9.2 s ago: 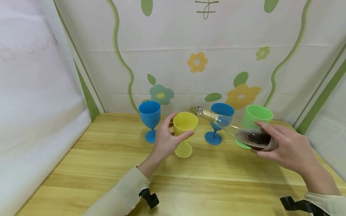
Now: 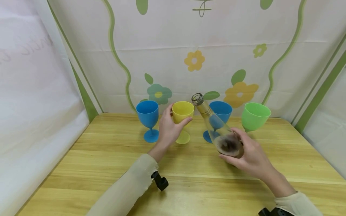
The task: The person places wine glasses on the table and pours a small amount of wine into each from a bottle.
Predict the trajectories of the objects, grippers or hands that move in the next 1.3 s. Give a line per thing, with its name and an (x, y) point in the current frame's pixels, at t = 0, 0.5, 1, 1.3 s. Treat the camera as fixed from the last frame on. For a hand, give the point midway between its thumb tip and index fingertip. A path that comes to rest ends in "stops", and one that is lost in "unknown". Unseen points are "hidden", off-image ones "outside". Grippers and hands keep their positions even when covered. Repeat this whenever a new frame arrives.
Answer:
left hand: (183, 111) (182, 110) (175, 119) unknown

